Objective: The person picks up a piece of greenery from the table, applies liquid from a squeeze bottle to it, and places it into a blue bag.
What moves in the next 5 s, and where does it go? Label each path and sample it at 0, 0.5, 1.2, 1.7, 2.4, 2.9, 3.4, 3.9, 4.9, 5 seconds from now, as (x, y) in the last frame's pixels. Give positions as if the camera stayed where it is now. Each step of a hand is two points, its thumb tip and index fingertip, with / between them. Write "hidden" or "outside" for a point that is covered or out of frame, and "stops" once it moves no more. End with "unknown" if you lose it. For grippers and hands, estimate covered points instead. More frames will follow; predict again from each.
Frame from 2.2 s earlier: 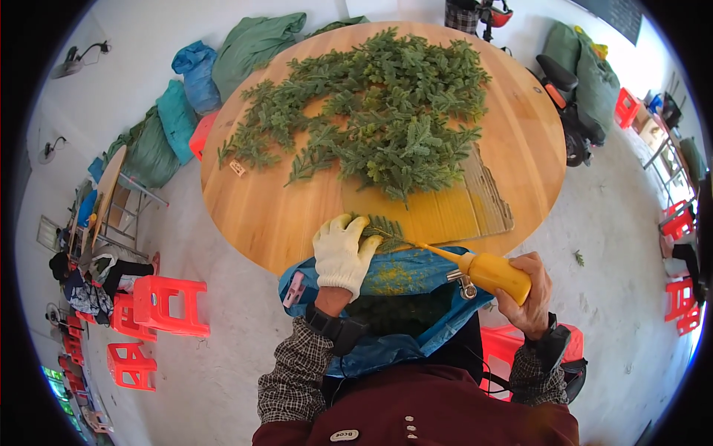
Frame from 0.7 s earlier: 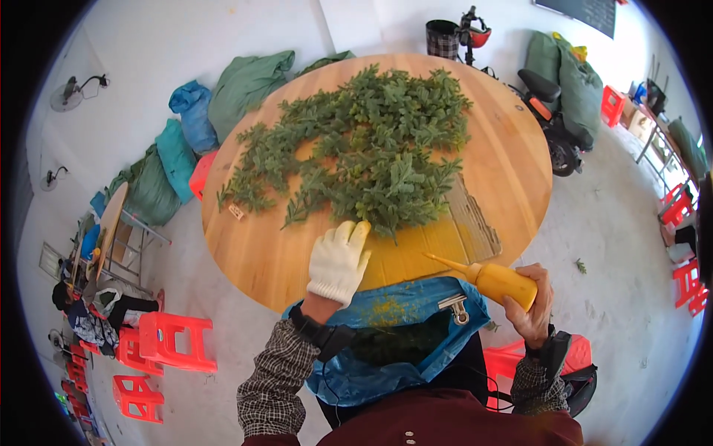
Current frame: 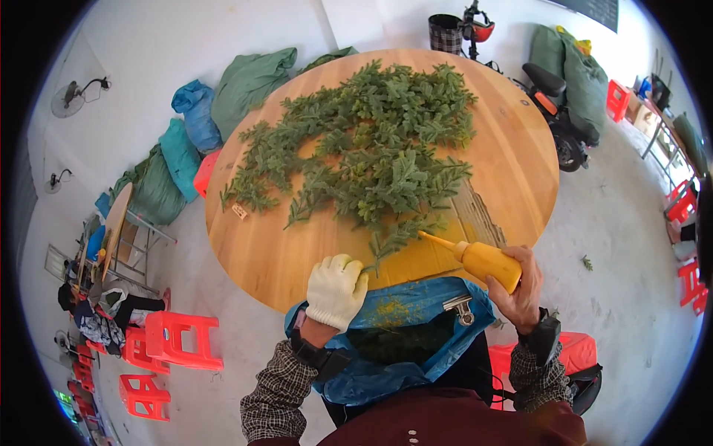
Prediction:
yellow squeeze bottle: (488, 263) (496, 274) (449, 288) (427, 282) (433, 285) (438, 286) (423, 304) (442, 301) (419, 282) (423, 283)
green fir sprig: (390, 242) (371, 259) (368, 264) (359, 260) (374, 260) (369, 257) (363, 259) (368, 261) stops
left hand: (361, 275)/(358, 269) (337, 284)/(333, 282) (373, 302)/(364, 297) (377, 297)/(368, 291) (384, 289)/(371, 287) (383, 287)/(374, 286) (374, 288)/(363, 286) (374, 277)/(348, 255) stops
right hand: (488, 278)/(506, 253) (498, 288)/(516, 262) (449, 305)/(465, 273) (433, 299)/(441, 268) unknown

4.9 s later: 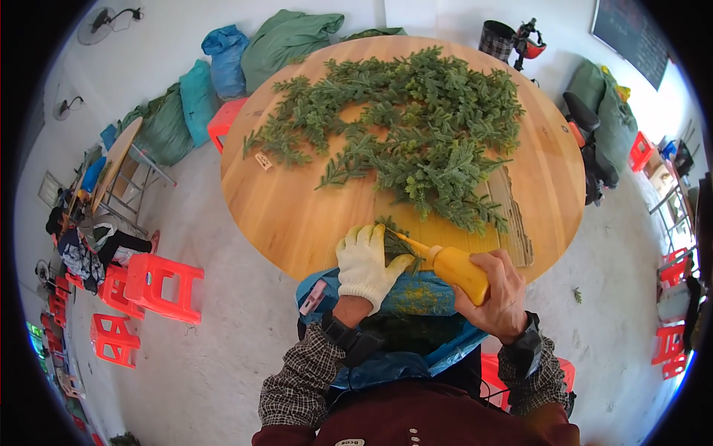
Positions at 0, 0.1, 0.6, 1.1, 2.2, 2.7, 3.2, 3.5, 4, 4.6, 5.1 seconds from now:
yellow squeeze bottle: (459, 272) (463, 274) (489, 278) (477, 296) (508, 308) (522, 311) (520, 295) (518, 294) (501, 299) (492, 286) (502, 284)
green fir sprig: (397, 240) (396, 240) (398, 239) (396, 240) (395, 243) (396, 245) (404, 322) (408, 303) hidden hidden hidden
green fir sprig: (338, 171) (338, 171) (338, 171) (338, 171) (338, 171) (338, 171) (338, 171) (338, 171) (340, 178) (400, 234) (405, 230)
left hand: (404, 258)/(379, 227) (405, 258)/(379, 228) (405, 260)/(380, 229) (407, 262)/(380, 230) (405, 264)/(378, 229) (395, 261)/(386, 244) (399, 338)/(387, 326) (353, 228)/(338, 229) (325, 206)/(315, 207) (419, 268)/(403, 276) (413, 256)/(399, 233)
right hand: (458, 289)/(474, 258) (464, 291)/(479, 261) (494, 292)/(507, 262) (477, 311)/(495, 284) (505, 323)/(526, 296) (520, 327)/(540, 299) (520, 310)/(539, 283) (519, 309)/(537, 283) (500, 314)/(518, 285) (490, 303)/(510, 276) (494, 298)/(517, 272)

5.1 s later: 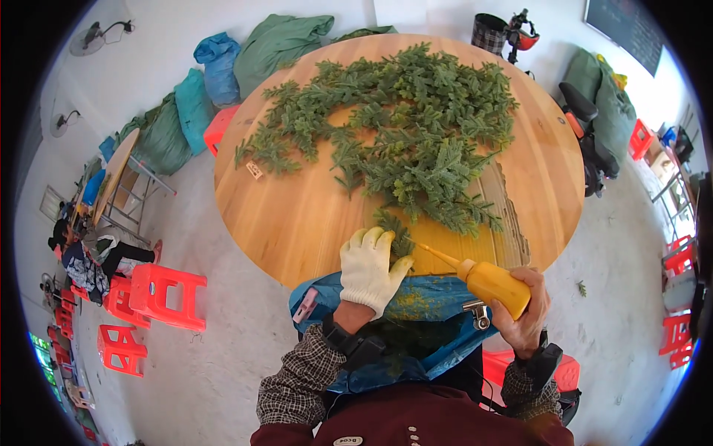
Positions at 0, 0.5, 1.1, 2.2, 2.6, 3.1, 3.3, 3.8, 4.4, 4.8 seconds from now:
yellow squeeze bottle: (496, 287) (464, 270) (469, 286) (491, 316) (487, 311) (522, 308) (511, 297) (498, 267) (486, 252) (483, 275)
green fir sprig: (396, 234) (395, 234) (393, 235) (397, 238) (397, 238) (405, 301) (404, 333) hidden hidden hidden
green fir sprig: hidden hidden hidden hidden hidden hidden hidden hidden (351, 208) (377, 231)
green fir sprig: hidden hidden hidden hidden hidden hidden hidden hidden (336, 199) (348, 222)
right hand: (489, 301)/(511, 274) (462, 284)/(479, 258) (463, 300)/(486, 273) (485, 331)/(508, 304) (487, 327)/(506, 301) (516, 321)/(541, 296) (509, 312)/(531, 287) (496, 282)/(514, 255) (486, 267)/(502, 239) (483, 291)/(502, 262)

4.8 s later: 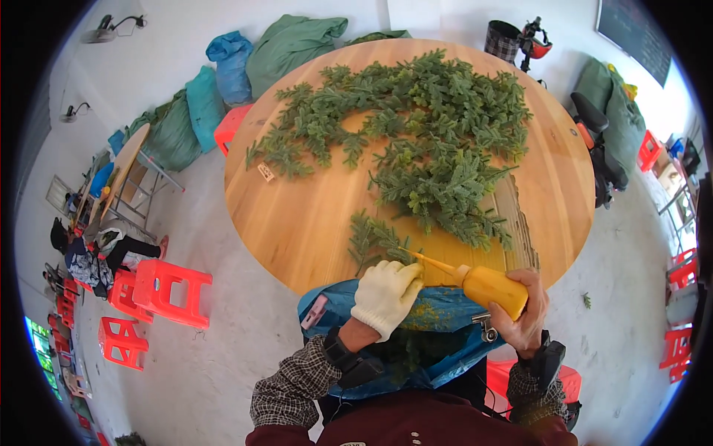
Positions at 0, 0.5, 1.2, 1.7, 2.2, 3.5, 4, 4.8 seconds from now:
yellow squeeze bottle: (494, 289) (499, 293) (479, 290) (491, 311) (503, 328) (506, 311) (495, 300) (465, 283)
green fir sprig: (361, 237) (361, 237) (361, 237) (361, 237) (361, 237) (372, 234) (396, 251) (396, 246)
left hand: (417, 281)/(416, 268) (409, 269)/(399, 249) (410, 269)/(399, 249) (410, 270)/(399, 250) (405, 266)/(399, 249) (374, 263)/(360, 265) (411, 286)/(398, 286) (408, 278)/(397, 256)
right hand: (493, 304)/(513, 277) (496, 308)/(516, 279) (474, 304)/(496, 277) (489, 326)/(509, 300) (500, 341)/(522, 316) (502, 326)/(525, 298) (490, 314)/(512, 287) (464, 297)/(483, 270)

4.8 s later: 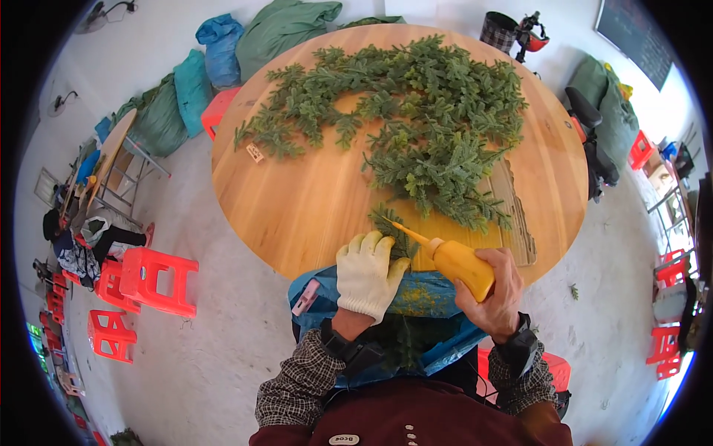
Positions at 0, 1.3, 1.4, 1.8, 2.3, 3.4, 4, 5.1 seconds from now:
yellow squeeze bottle: (462, 268) (479, 308) (478, 309) (481, 321) (497, 335) (507, 268) (514, 270) (487, 267)
green fir sprig: hidden hidden hidden hidden hidden hidden (381, 233) (387, 251)
right hand: (460, 282)/(480, 254) (471, 324)/(499, 298) (470, 325)/(496, 299) (471, 334)/(499, 311) (490, 347)/(518, 324) (503, 281)/(527, 260) (510, 286)/(534, 263) (488, 282)/(510, 249)

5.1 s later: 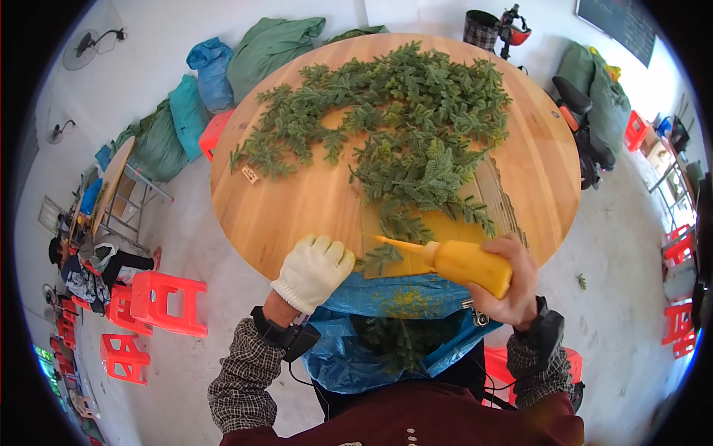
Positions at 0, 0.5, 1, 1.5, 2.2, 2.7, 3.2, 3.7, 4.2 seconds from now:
yellow squeeze bottle: (471, 265) (473, 302) (474, 308) (466, 320) (476, 324) (476, 324) (477, 320) (481, 307) (453, 278)
green fir sprig: (379, 258) (370, 253) (375, 260) (383, 266) (383, 249) (388, 243) (393, 248) (387, 241) (389, 244)
left hand: (339, 266)/(341, 259) (333, 240)/(336, 230) (335, 248)/(340, 234) (372, 277)/(373, 258) (388, 272)/(379, 257) (389, 264)/(376, 238) (392, 262)/(381, 229) (391, 263)/(373, 233) (392, 262)/(373, 233)
right hand: (474, 279)/(493, 245) (471, 319)/(491, 286) (468, 326)/(492, 295) (462, 336)/(482, 311) (470, 342)/(491, 318) (470, 341)/(492, 315) (470, 339)/(493, 311) (477, 321)/(501, 295) (452, 294)/(469, 265)

